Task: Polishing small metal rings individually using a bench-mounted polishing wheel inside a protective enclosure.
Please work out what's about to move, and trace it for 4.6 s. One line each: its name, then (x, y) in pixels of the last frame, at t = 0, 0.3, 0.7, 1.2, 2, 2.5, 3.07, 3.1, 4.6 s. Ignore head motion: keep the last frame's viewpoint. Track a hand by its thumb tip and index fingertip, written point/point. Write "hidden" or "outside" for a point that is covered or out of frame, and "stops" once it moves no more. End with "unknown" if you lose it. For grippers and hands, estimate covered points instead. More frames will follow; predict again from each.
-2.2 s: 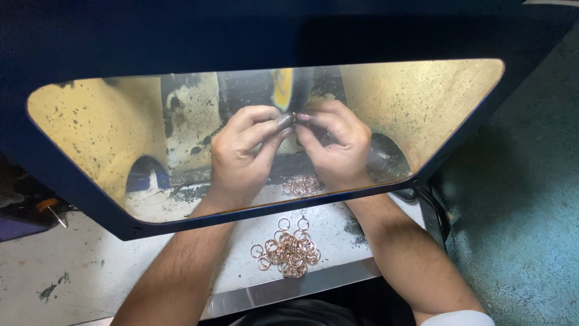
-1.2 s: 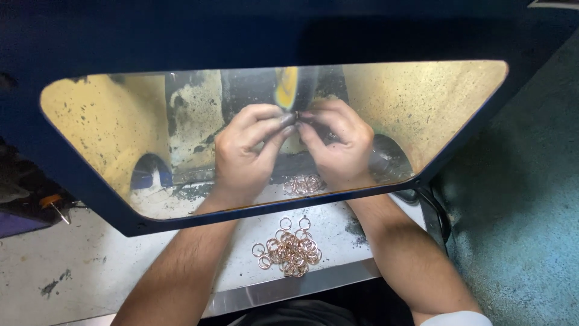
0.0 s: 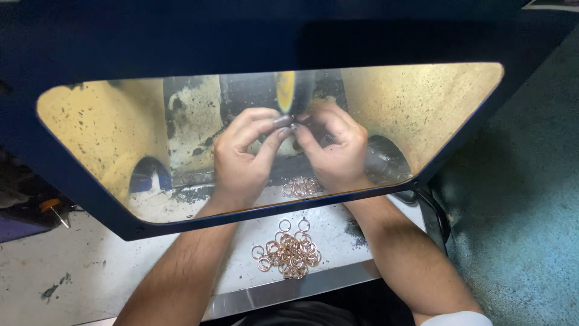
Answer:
small rose-gold metal ring: (293, 120) (295, 123) (293, 120) (295, 143) (289, 148) (300, 180) hidden hidden hidden
small rose-gold metal ring: (285, 225) (285, 225) (285, 225) (285, 225) (285, 225) (285, 225) (285, 225) (285, 225) (279, 172)
left hand: (284, 125)/(290, 121) (287, 131)/(290, 123) (286, 125)/(289, 119) (289, 143)/(289, 135) (284, 143)/(277, 132) (269, 128)/(269, 128) (267, 124)/(267, 127) (268, 124)/(267, 128) (60, 272)/(46, 282)
right hand: (293, 123)/(294, 122) (296, 128)/(298, 123) (294, 121)/(296, 116) (298, 146)/(295, 138) (293, 148)/(292, 139) (304, 179)/(302, 176) (283, 206)/(290, 200) (280, 216)/(291, 208) (282, 167)/(281, 163)

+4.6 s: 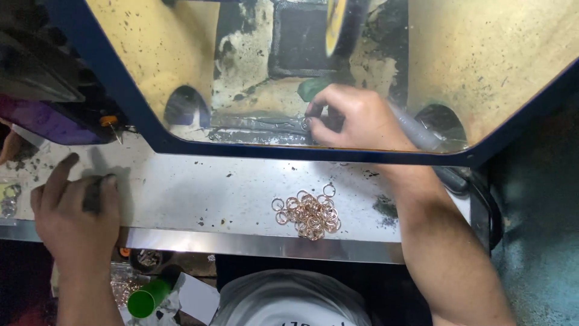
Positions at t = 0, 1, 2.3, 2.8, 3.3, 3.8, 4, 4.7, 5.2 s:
small rose-gold metal ring: (308, 123) (308, 123) (317, 112) (346, 74) (333, 75) (309, 70) (311, 70) (300, 52) (312, 69)
green polishing compound bar: (314, 89) (314, 89) (314, 89) (314, 89) (314, 89) (314, 89) (326, 86) (377, 68) (324, 88)
right hand: (312, 120)/(313, 116) (315, 119)/(316, 114) (320, 111)/(321, 104) (350, 73)/(351, 62) (339, 81)/(341, 71) (325, 97)/(324, 79) (330, 92)/(336, 74) (350, 68)/(365, 53) (319, 96)/(322, 79)

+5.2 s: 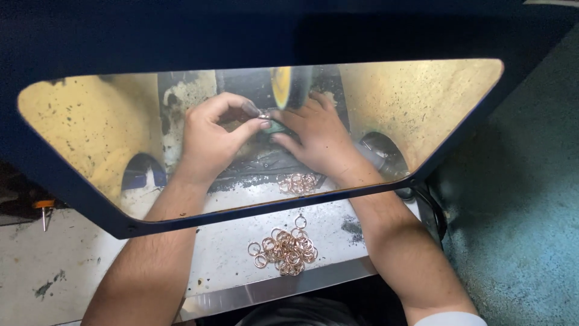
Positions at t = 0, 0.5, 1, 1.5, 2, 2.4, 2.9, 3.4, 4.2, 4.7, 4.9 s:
small rose-gold metal ring: (263, 117) (272, 121) (284, 130) stops
left hand: (267, 122)/(259, 113) (271, 120)/(266, 117) (278, 130)/(279, 126) (276, 129)/(277, 126) (279, 136)/(278, 127) (276, 135)/(278, 128) (277, 135)/(278, 127) (277, 133)/(277, 124) (276, 132)/(275, 125) stops
right hand: (272, 136)/(272, 119) (278, 123)/(277, 114) (290, 127)/(291, 122) (285, 127)/(287, 121) (288, 127)/(288, 124) (285, 129)/(286, 124) (285, 129)/(287, 124) (287, 129)/(290, 123) stops

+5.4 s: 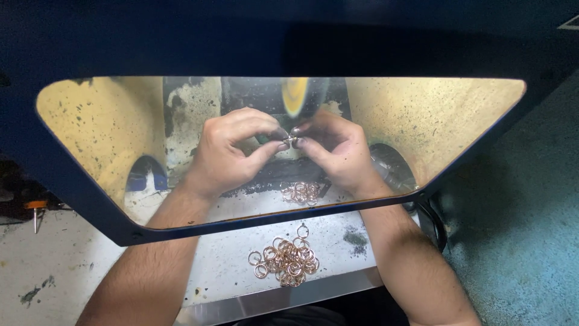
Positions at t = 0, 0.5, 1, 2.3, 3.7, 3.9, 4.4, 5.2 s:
small rose-gold metal ring: (290, 139) (289, 135) (292, 132) (295, 121) (295, 134) (297, 126) (300, 135) (296, 136)
left hand: (284, 140)/(288, 135) (283, 134)/(286, 135) (285, 135)/(288, 134) (286, 119)/(295, 120) (290, 134)/(293, 139) (290, 123)/(300, 126) (292, 136)/(296, 135) (290, 139)/(290, 129)
right hand: (300, 140)/(296, 127) (293, 142)/(290, 131) (296, 138)/(291, 129) (291, 123)/(291, 120) (298, 141)/(297, 133) (301, 130)/(298, 123) (306, 139)/(306, 133) (297, 135)/(305, 130)

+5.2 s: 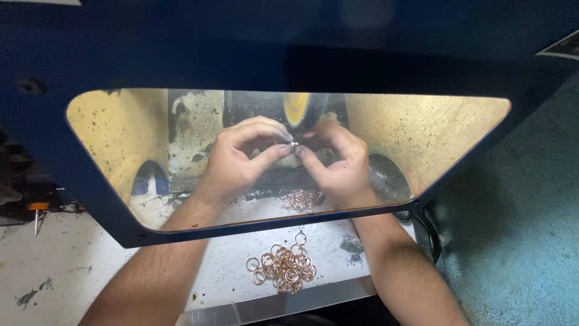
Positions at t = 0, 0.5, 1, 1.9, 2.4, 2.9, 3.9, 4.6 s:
small rose-gold metal ring: (295, 145) (295, 142) (297, 133) (292, 131) (294, 130) (299, 144) (297, 143) (282, 133)
left hand: (289, 147)/(290, 137) (290, 146)/(291, 135) (289, 130)/(292, 126) (288, 127)/(295, 132) (290, 130)/(295, 131) (295, 150)/(293, 142) (296, 149)/(292, 143) (285, 145)/(281, 135)
right hand: (296, 144)/(304, 139) (292, 147)/(294, 137) (296, 136)/(289, 137) (289, 135)/(289, 137) (293, 137)/(291, 135) (302, 148)/(300, 143) (299, 146)/(298, 140) (284, 147)/(294, 131)

